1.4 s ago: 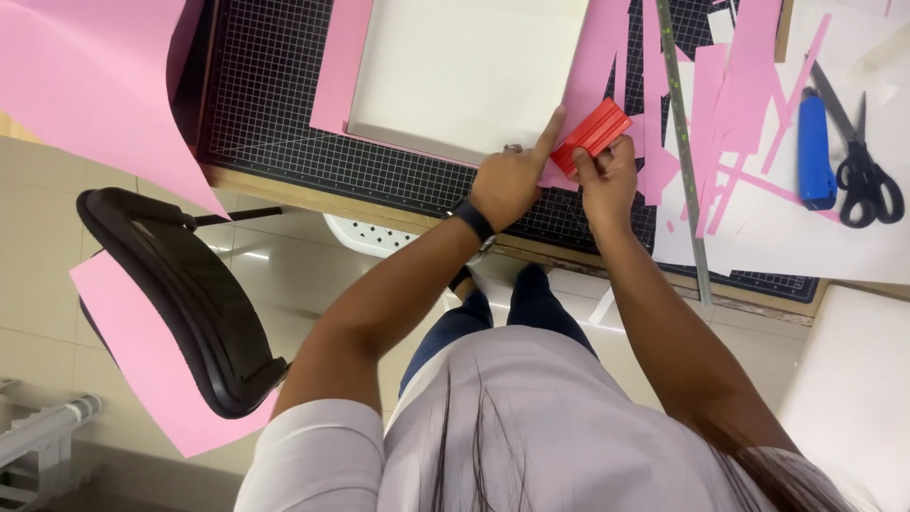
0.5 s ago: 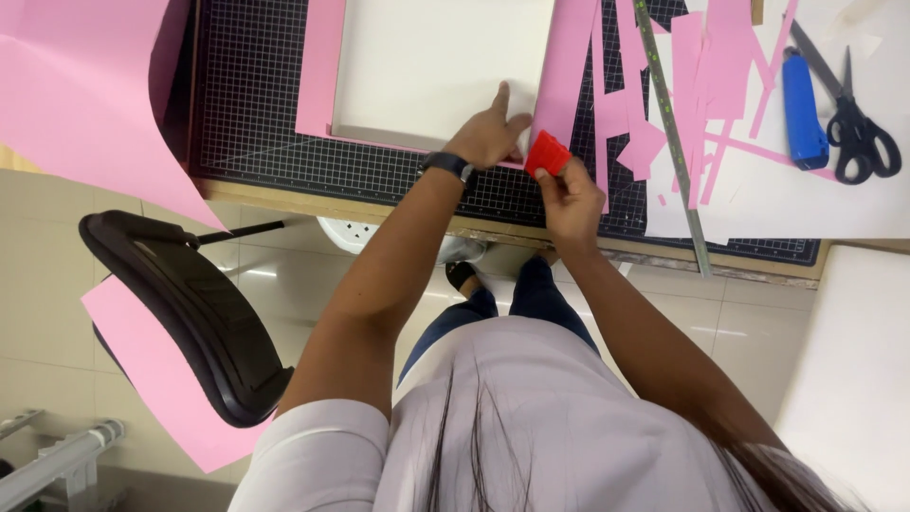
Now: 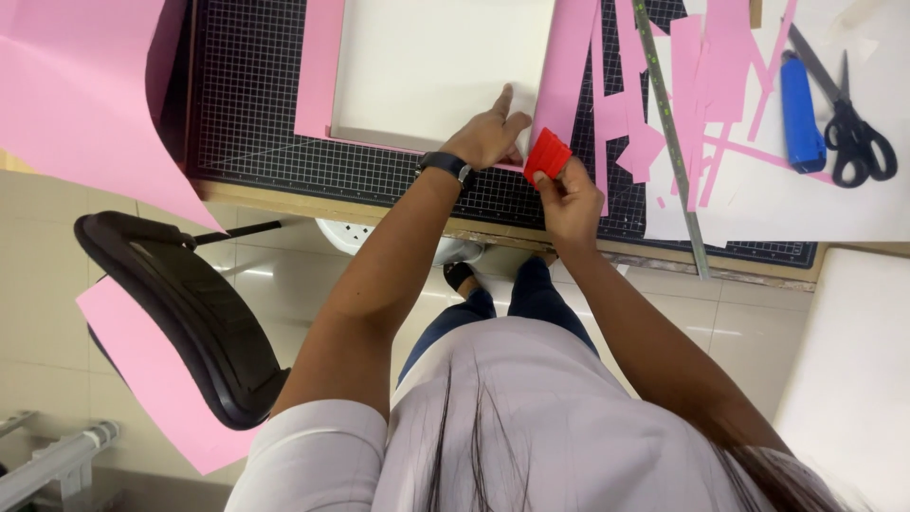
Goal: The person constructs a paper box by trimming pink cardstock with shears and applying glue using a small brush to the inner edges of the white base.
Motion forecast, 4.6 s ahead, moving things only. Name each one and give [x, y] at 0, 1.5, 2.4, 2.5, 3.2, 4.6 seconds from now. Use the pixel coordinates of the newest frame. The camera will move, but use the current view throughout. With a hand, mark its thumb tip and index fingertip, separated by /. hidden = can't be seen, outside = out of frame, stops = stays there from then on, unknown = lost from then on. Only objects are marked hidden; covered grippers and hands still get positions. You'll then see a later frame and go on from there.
white box with pink cardstock wrap: [444, 55] [426, 112] [432, 99] [432, 100] [431, 91] [431, 91]
red plastic scraper: [547, 155] [589, 31] outside outside outside outside
left hand: [526, 117]/[504, 87] outside/[506, 2] [504, 24]/outside [505, 26]/outside outside outside
right hand: [537, 173]/[546, 149] [577, 47]/[584, 46] outside outside outside outside

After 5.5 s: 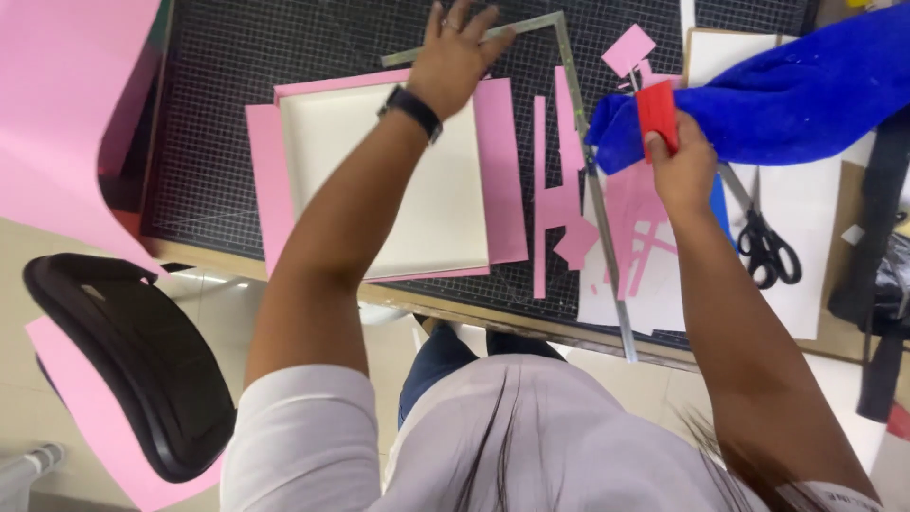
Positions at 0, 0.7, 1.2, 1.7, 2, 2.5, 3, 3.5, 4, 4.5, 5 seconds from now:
white box with pink cardstock wrap: [384, 182] [377, 201] [365, 204] [378, 203] [367, 212] [356, 217] [359, 217] [359, 218] [371, 216] [355, 235] [358, 241]
blue cloth: [768, 102] [709, 132] stops
small black scissors: [755, 230] [755, 230] [755, 230] [753, 235] [573, 278] [516, 301] [516, 297] [515, 300] [522, 302] [497, 293] [524, 288]
left hand: [462, 57]/[513, 30] [459, 95]/[462, 97] [429, 134]/[487, 135] [508, 264]/[510, 262] [506, 251]/[529, 219] [478, 266]/[525, 218] [479, 264]/[524, 216] [479, 263]/[525, 217] [499, 252]/[504, 250] [495, 262]/[495, 266] [496, 281]/[501, 279]
right hand: [655, 134]/[666, 108] [708, 284]/[723, 280] [748, 233]/[768, 240] [749, 238]/[758, 253] [578, 302]/[595, 296] [527, 322]/[550, 310] [533, 316]/[547, 315] [530, 315]/[539, 317] [520, 319]/[546, 310] [503, 305]/[523, 297] [516, 290]/[528, 294]

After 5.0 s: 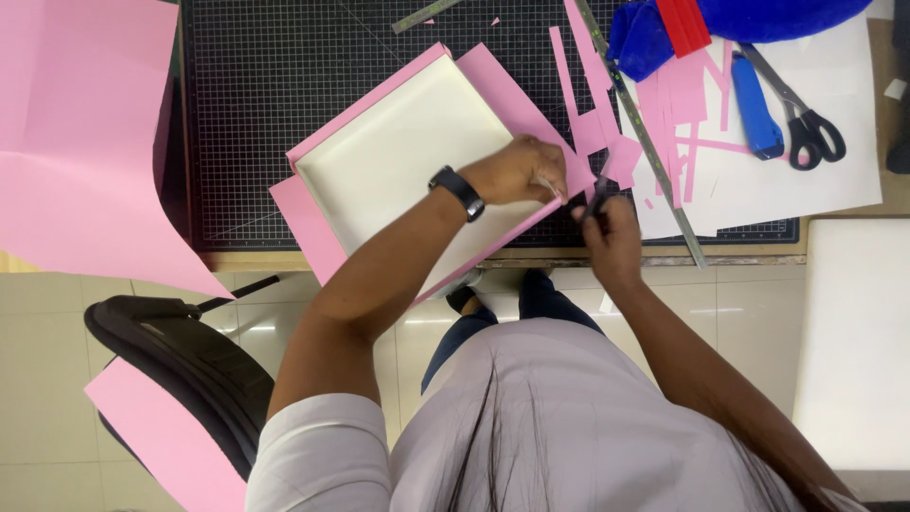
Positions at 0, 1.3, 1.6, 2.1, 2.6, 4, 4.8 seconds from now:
white box with pink cardstock wrap: [424, 182] [425, 195] [425, 195] [418, 191] [397, 157] [358, 198] [357, 190]
small black scissors: [596, 193] [488, 96] [489, 95] [535, 86] [607, 133] [528, 226] [527, 210]
left hand: [558, 203]/[563, 200] [462, 64]/[456, 6] [465, 64]/[457, 6] [489, 87]/[466, 96] [504, 198]/[521, 171] [478, 239]/[477, 228] [479, 265]/[472, 253]
right hand: [576, 213]/[588, 215] [485, 124]/[513, 130] [488, 120]/[515, 128] [525, 117]/[539, 129] [591, 155]/[606, 171] [536, 255]/[554, 229] [519, 231]/[540, 221]

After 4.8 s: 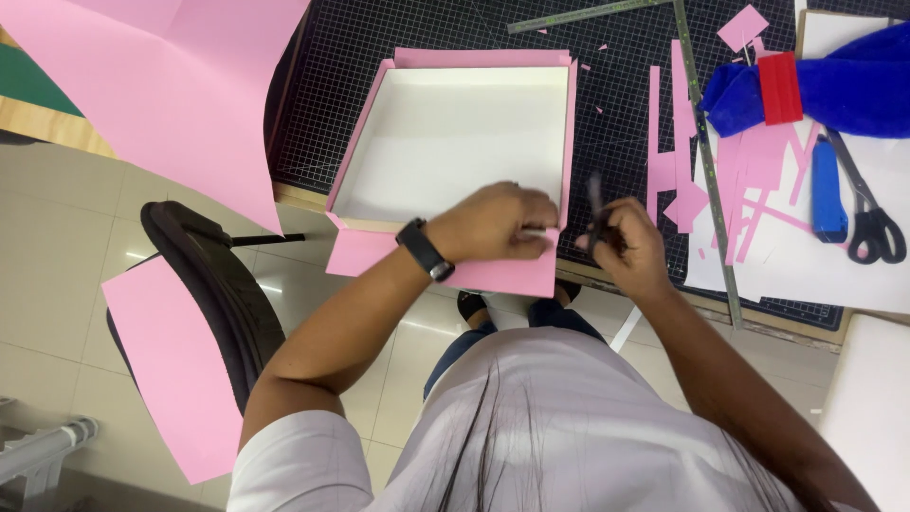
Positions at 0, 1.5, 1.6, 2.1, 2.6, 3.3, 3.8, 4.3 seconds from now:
white box with pink cardstock wrap: [455, 151] [464, 177] [463, 178] [460, 176] [460, 178] [459, 177] [463, 182] [476, 193]
small black scissors: [596, 218] [644, 175] [639, 172] [624, 159] [626, 154] [630, 147] [630, 185] [619, 184]
left hand: [546, 251]/[542, 238] [590, 159]/[601, 99] [582, 158]/[598, 95] [569, 154]/[601, 91] [569, 155]/[600, 95] [573, 153]/[602, 96] [578, 154]/[589, 150] [606, 167]/[610, 167]
right hand: [583, 235]/[605, 231] [643, 206]/[661, 196] [646, 201]/[666, 188] [635, 181]/[650, 167] [640, 175]/[653, 165] [646, 177]/[656, 172] [622, 212]/[642, 201] [616, 212]/[638, 195]

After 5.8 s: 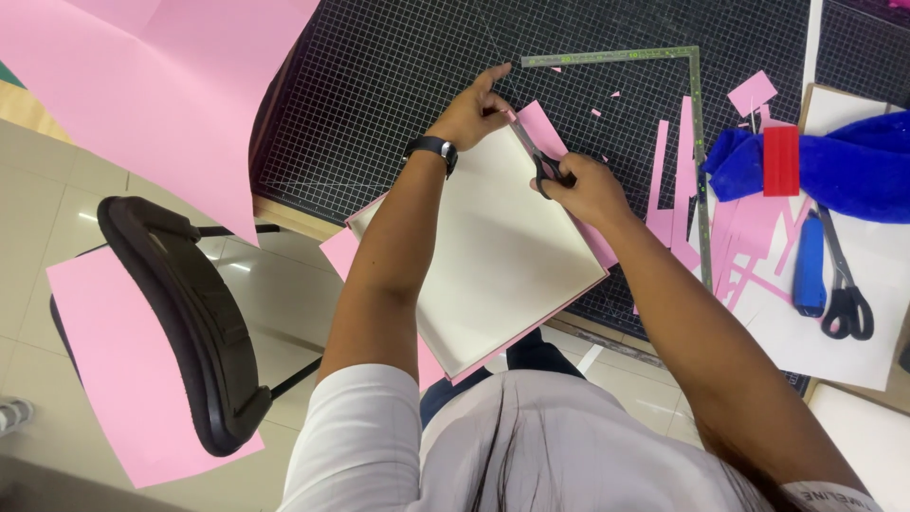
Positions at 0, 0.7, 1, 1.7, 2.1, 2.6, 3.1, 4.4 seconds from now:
white box with pink cardstock wrap: [481, 247] [473, 245] [472, 243] [479, 167] [482, 161] [476, 187] [472, 204] [509, 170]
small black scissors: [539, 158] [542, 154] [591, 149] [670, 256] [644, 276] [600, 296] [592, 297] [687, 271]
left hand: [511, 118]/[507, 65] [520, 122]/[502, 55] [531, 164]/[515, 150] [552, 269]/[560, 241] [590, 247]/[582, 235] [568, 291]/[571, 275] [565, 312]/[557, 296] [569, 286]/[577, 280]
right hand: [532, 183]/[567, 188] [541, 179]/[574, 186] [578, 179]/[585, 187] [648, 270]/[658, 284] [629, 293]/[643, 299] [598, 321]/[619, 306] [582, 314]/[610, 296] [825, 314]/[829, 310]

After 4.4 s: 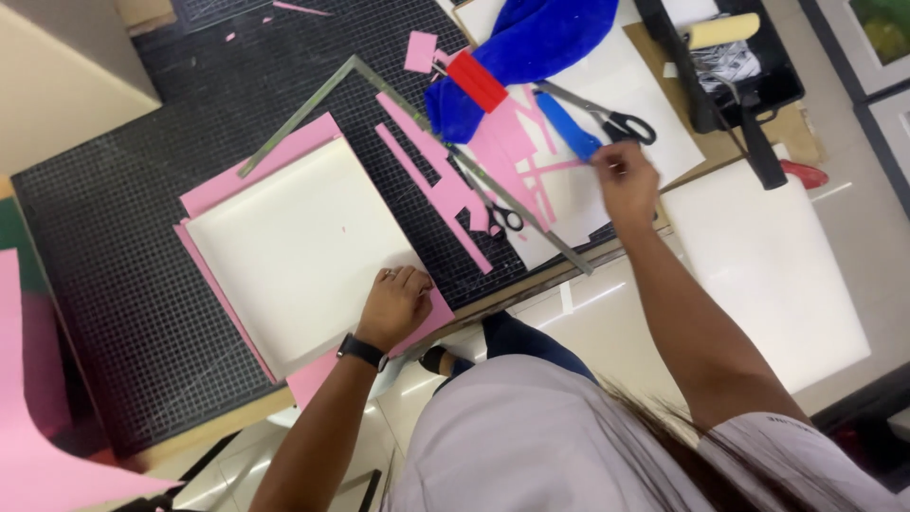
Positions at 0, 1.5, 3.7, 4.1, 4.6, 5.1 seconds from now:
white box with pink cardstock wrap: [306, 259] [322, 247] [324, 270] stops
small glue brush: hidden hidden [478, 108] [381, 153] [379, 160] [389, 143]
left hand: [426, 298]/[426, 289] [330, 156]/[323, 118] [364, 159]/[310, 126] stops
right hand: [599, 160]/[597, 156] [752, 27]/[719, 29] [489, 107]/[478, 115] [360, 154]/[356, 152] [357, 161]/[353, 157] [363, 141]/[358, 140]

